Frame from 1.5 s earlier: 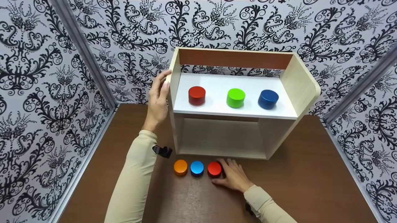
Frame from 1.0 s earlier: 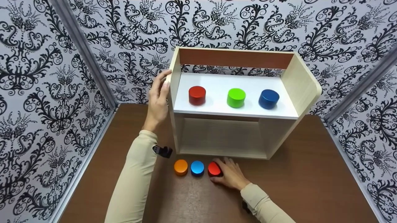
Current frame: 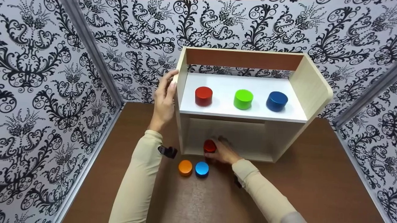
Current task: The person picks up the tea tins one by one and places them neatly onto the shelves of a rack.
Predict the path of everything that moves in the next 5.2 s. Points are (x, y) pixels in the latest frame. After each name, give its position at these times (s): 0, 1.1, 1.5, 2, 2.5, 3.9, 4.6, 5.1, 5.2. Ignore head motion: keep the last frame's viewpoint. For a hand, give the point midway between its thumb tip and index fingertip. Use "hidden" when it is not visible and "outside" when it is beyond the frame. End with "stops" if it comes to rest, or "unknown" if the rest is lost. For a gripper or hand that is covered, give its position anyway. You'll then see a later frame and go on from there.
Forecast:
small red tea tin: (210, 147) (203, 143) stops
right hand: (208, 149) (201, 146) (203, 145) (212, 146) (215, 165) (203, 172) (200, 171) (203, 171) (205, 170)

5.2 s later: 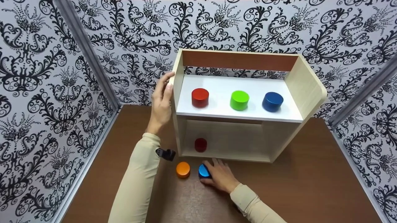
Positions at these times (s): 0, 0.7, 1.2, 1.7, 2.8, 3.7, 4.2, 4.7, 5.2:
small blue tea tin: (205, 172) (223, 147) stops
right hand: (203, 172) (222, 150) (224, 147) (224, 146) (217, 154) (189, 174) (183, 171) stops

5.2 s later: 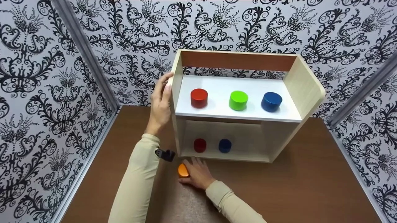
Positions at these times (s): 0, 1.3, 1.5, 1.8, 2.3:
small orange tea tin: (184, 170) (239, 157) (245, 152) (246, 149) (247, 148)
right hand: (182, 172) (237, 160) (242, 155) (245, 152) (247, 149)

